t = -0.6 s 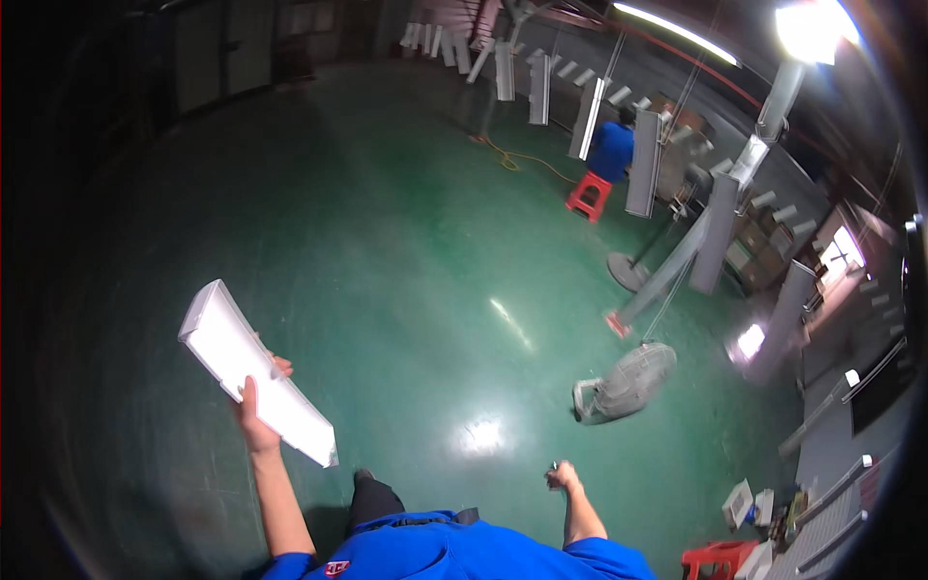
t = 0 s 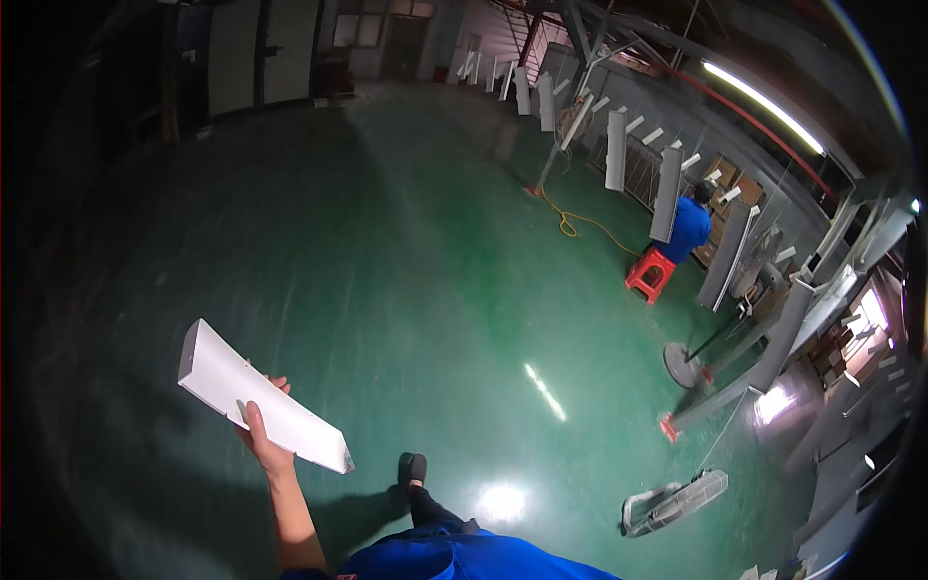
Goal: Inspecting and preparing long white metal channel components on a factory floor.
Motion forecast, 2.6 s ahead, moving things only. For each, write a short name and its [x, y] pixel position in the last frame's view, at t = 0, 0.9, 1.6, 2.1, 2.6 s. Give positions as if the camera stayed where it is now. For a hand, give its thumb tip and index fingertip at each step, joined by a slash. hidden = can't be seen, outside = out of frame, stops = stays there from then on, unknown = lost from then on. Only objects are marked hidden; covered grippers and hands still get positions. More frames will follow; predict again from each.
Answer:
long white metal channel: [264, 400] [252, 388] [306, 522] [364, 391] [248, 332]
left hand: [245, 405]/[245, 367] [211, 385]/[232, 358] unknown
right hand: [512, 534]/[516, 539] [521, 474]/[529, 474] [514, 391]/[513, 389] [593, 431]/[598, 429] [446, 310]/[446, 311]

